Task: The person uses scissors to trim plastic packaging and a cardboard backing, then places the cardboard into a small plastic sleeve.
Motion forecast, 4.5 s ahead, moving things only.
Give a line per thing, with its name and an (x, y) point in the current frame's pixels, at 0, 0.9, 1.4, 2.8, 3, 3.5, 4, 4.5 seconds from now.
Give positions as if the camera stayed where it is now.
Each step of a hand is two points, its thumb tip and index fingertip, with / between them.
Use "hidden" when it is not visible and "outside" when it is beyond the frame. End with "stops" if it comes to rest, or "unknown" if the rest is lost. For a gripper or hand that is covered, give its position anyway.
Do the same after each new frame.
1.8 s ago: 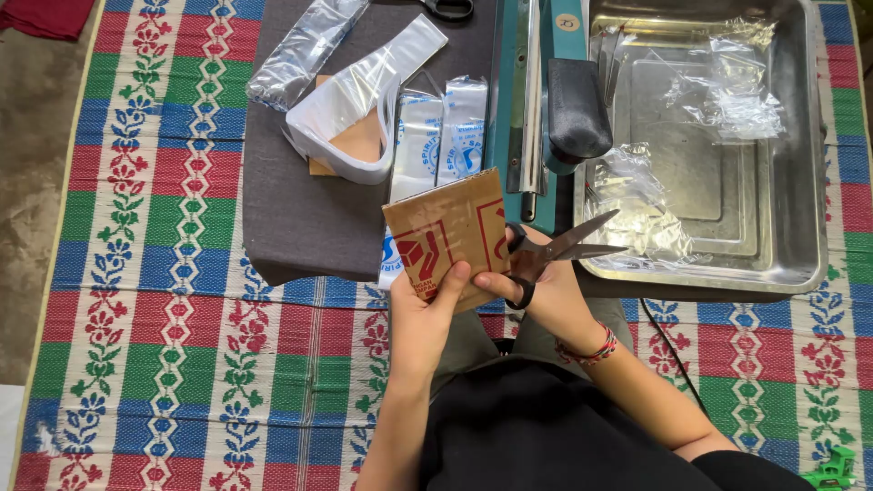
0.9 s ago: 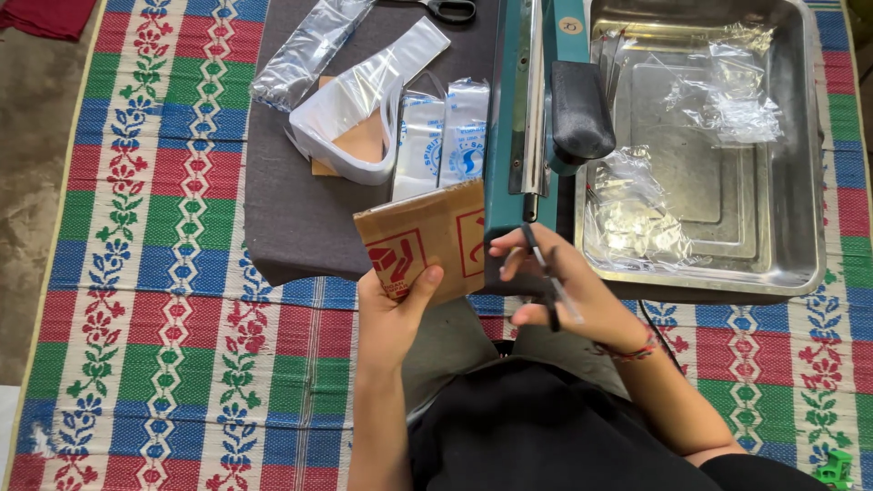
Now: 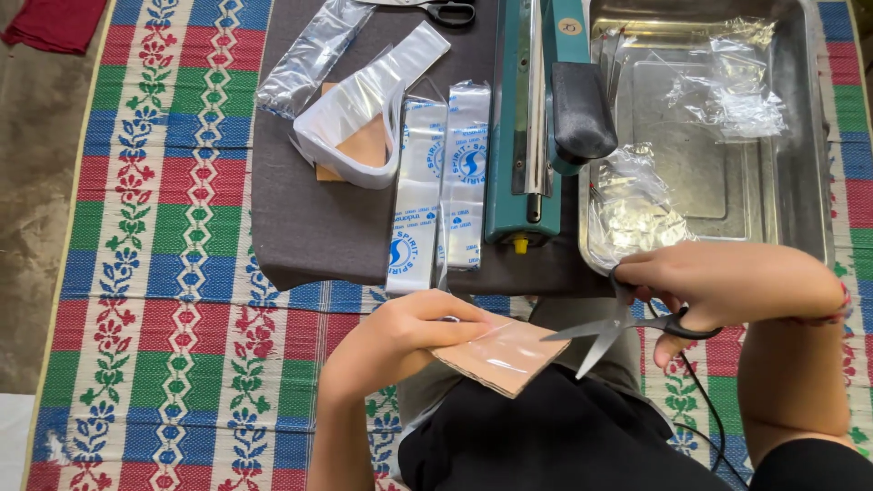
cardboard piece with red print: (496, 352) (512, 346) (508, 345) (494, 284) (494, 289) (485, 308) (470, 303) (522, 362)
large black-handled scissors: (625, 321) (588, 342) (578, 339) (606, 272) (602, 266) (661, 205) (667, 151) (707, 300)
long clear plastic film strip: (505, 349) (515, 347) (512, 348) (489, 283) (497, 281) (465, 270) (447, 269) (482, 346)
small clear plastic film piece: hidden hidden hidden hidden hidden (631, 214) (635, 177) (628, 186)
left hand: (463, 337)/(489, 332) (473, 327)/(509, 326) (477, 327)/(511, 325) (489, 307)/(488, 302) (498, 335)/(485, 310) (465, 312)/(465, 315) (454, 307)/(452, 314) (493, 359)/(509, 346)
right hand: (647, 371)/(651, 307) (630, 396)/(607, 335) (620, 390)/(611, 332) (539, 272)/(550, 246) (538, 261)/(547, 248) (628, 216)/(631, 208) (649, 169)/(665, 164) (618, 311)/(619, 299)

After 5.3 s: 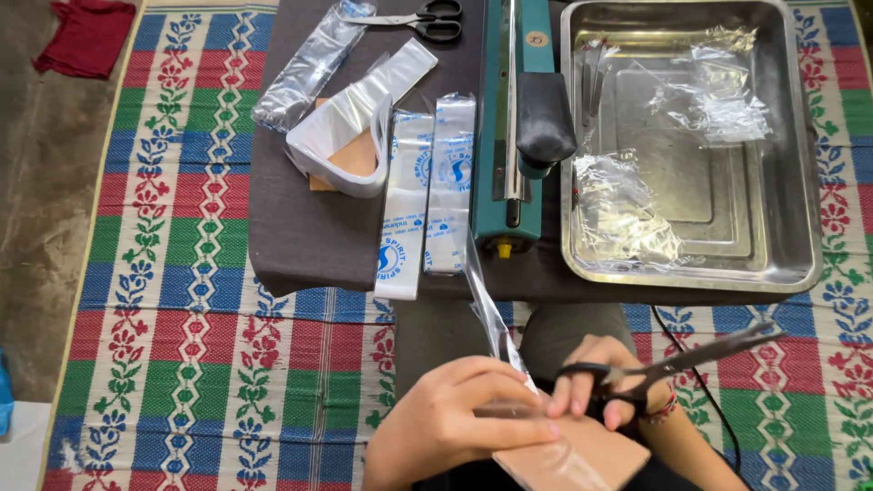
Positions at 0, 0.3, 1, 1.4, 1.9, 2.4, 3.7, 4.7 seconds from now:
cardboard piece with red print: (566, 450) (576, 436) (564, 429) (541, 413) (489, 419) (528, 359) (499, 352) (497, 375)
large black-handled scissors: (655, 372) (679, 407) (677, 412) (629, 426) (573, 447) (632, 358) (677, 356) (666, 410)
long clear plastic film strip: (507, 355) (514, 362) (475, 354) (461, 350) (480, 364) (537, 297) (535, 325) (532, 364)
left hand: (538, 435)/(558, 430) (539, 440)/(561, 434) (506, 458)/(505, 462) (517, 474)/outside outside (534, 426)/(521, 324) (496, 349)/(511, 326) (499, 370)/(517, 361)
right hand: (611, 425)/(576, 415) (611, 402)/(585, 411) (603, 401)/(586, 411) (580, 406)/(577, 403) (544, 437)/(533, 432) (538, 348)/(543, 342) (574, 372)/(582, 340) (569, 386)/(564, 391)

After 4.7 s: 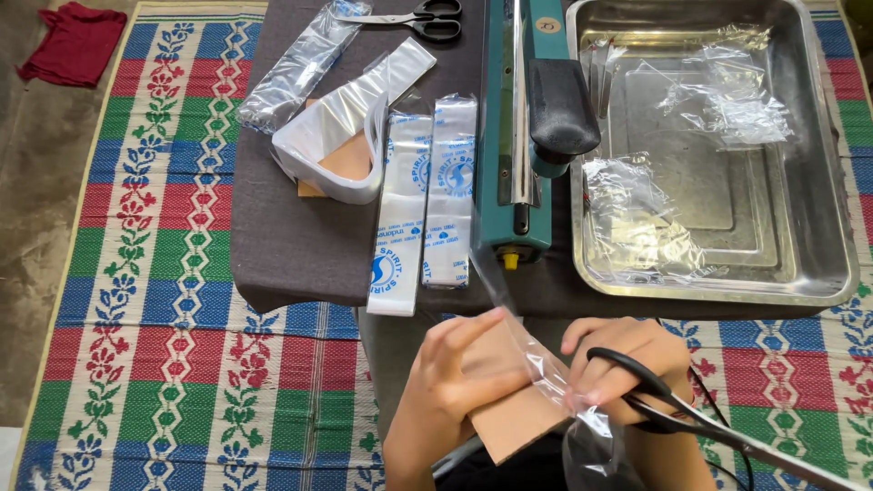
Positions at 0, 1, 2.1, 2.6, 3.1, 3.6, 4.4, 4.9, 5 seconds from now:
cardboard piece with red print: (507, 389) (533, 424) (496, 408) (507, 406) (498, 405) (501, 381) (483, 352) (498, 316) (495, 320)
large black-handled scissors: (716, 430) (749, 427) (669, 439) (670, 413) (711, 397) (636, 420) (624, 377) (620, 346) (622, 348)
long clear plastic film strip: (548, 375) (626, 358) (515, 345) (525, 352) (548, 342) (518, 324) (468, 299) (490, 267) (489, 266)
left hand: (509, 382)/(529, 373) (519, 428)/(567, 413) (508, 426)/(530, 399) (518, 416)/(523, 400) (498, 401)/(519, 377) (484, 384)/(510, 353) (473, 345)/(473, 351) (459, 357)/(444, 274) (463, 365)/(421, 250)
right hand: (594, 401)/(588, 407) (618, 388)/(653, 366) (588, 423)/(577, 436) (570, 400)/(571, 397) (588, 376)/(595, 368) (548, 374)/(548, 384) (542, 395)/(547, 339) (532, 348)/(566, 351) (529, 352)/(575, 354)

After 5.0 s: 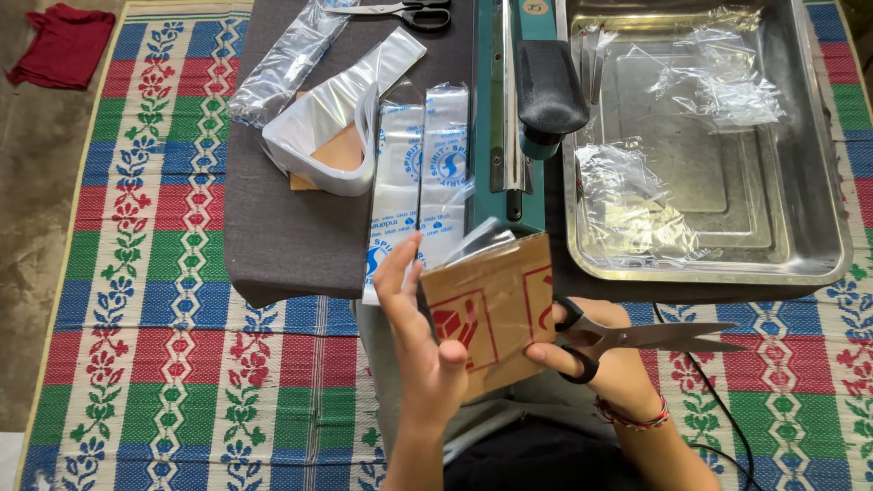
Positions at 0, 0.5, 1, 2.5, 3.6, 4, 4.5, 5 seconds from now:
cardboard piece with red print: (488, 314) (481, 317) (481, 313) (490, 368) (499, 367) (499, 368) (501, 364) (506, 354)
large black-handled scissors: (617, 337) (608, 341) (607, 335) (651, 345) (617, 370) (601, 376) (588, 380) (575, 393)
long clear plastic film strip: (480, 259) (481, 287) (478, 289) (517, 346) (525, 357) (522, 351) (519, 339) (488, 288)
left hand: (454, 359)/(411, 245) (491, 314)/(435, 244) (501, 318)/(485, 305) (485, 356)/(504, 342) (496, 349)/(516, 342) (490, 350)/(515, 341) (494, 347)/(516, 338) (496, 336)/(518, 331)
right hand: (524, 345)/(570, 345) (521, 346)/(543, 345) (526, 334)/(552, 337) (684, 399)/(657, 300) (656, 432)/(655, 336) (646, 438)/(647, 338) (625, 427)/(638, 339) (610, 436)/(621, 353)

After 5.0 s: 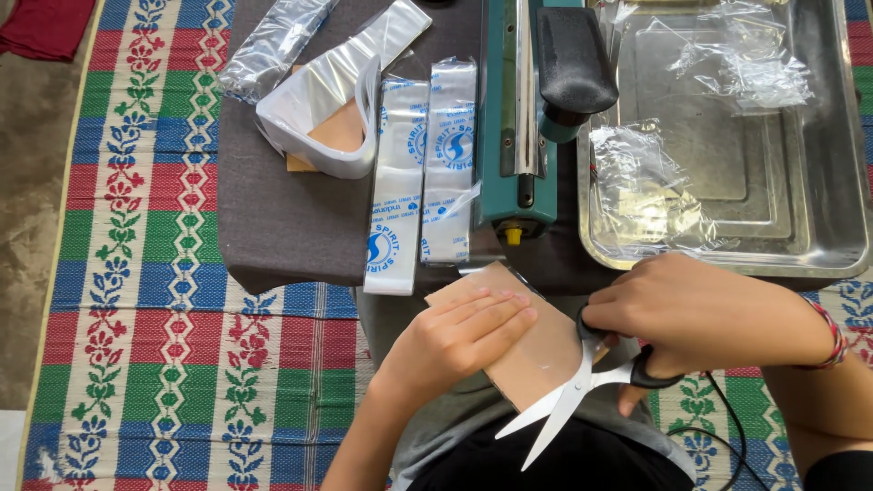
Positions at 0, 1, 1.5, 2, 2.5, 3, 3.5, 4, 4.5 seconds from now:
cardboard piece with red print: (516, 341) (499, 340) (471, 341) (475, 343) (490, 357) (523, 363) (528, 357) (511, 344) (528, 343)
large black-handled scissors: (584, 381) (662, 255) (828, 171) (753, 139) (722, 180) (756, 250) (669, 343) (689, 380) (794, 456)
long clear plastic film strip: (498, 273) (487, 290) (477, 288) (482, 293) (500, 311) (528, 333) (514, 304) (530, 338) (584, 374)
small clear plastic film piece: (548, 352) (551, 334) (670, 215) (665, 176) (639, 174) hidden hidden hidden hidden
left hand: (505, 323)/(528, 317) (513, 345)/(508, 310) (487, 343)/(485, 313) (488, 344)/(487, 315) (487, 351)/(495, 321) (504, 356)/(524, 336) (509, 349)/(528, 325) (500, 336)/(518, 305) (502, 336)/(531, 304)
right hand: (619, 425)/(632, 342) (551, 316)/(578, 302) (685, 224)/(704, 215) (698, 168)/(721, 169) (674, 202)/(694, 204) (659, 275)/(686, 265) (575, 375)/(576, 346) (564, 371)/(594, 373) (668, 445)/(685, 441)

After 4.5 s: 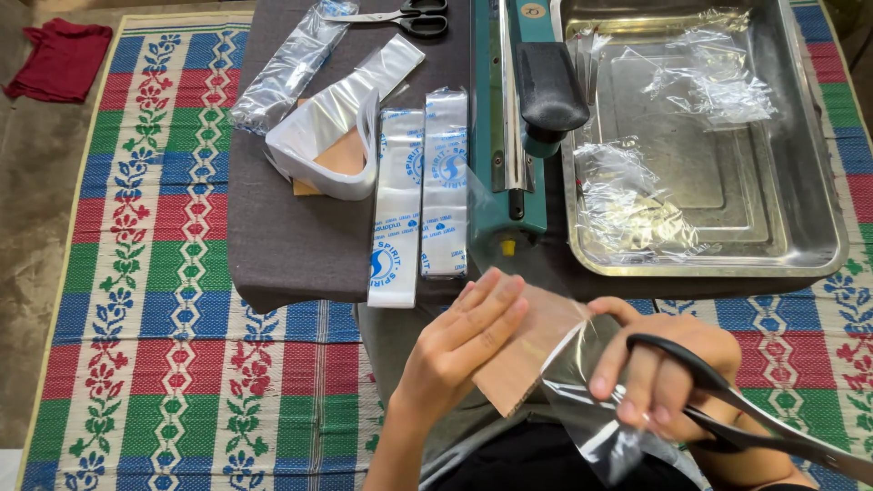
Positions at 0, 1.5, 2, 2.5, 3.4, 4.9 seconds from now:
cardboard piece with red print: (521, 344) (440, 275) (439, 279) (448, 282) (453, 295) (451, 275)
large black-handled scissors: (764, 430) (517, 391) (521, 389) (546, 301) (565, 312) (556, 298)
long clear plastic film strip: (573, 368) (453, 257) (451, 276) (452, 272) (456, 282) (455, 264)
left hand: (496, 338)/(522, 306) (418, 258)/(426, 260) (460, 285)/(446, 260) (468, 289)/(461, 296) (452, 297)/(433, 242) (460, 263)/(450, 286)
right hand: (651, 427)/(669, 425) (501, 343)/(489, 348) (495, 349)/(492, 355) (483, 309)/(500, 277) (499, 321)/(514, 307) (491, 316)/(500, 288)

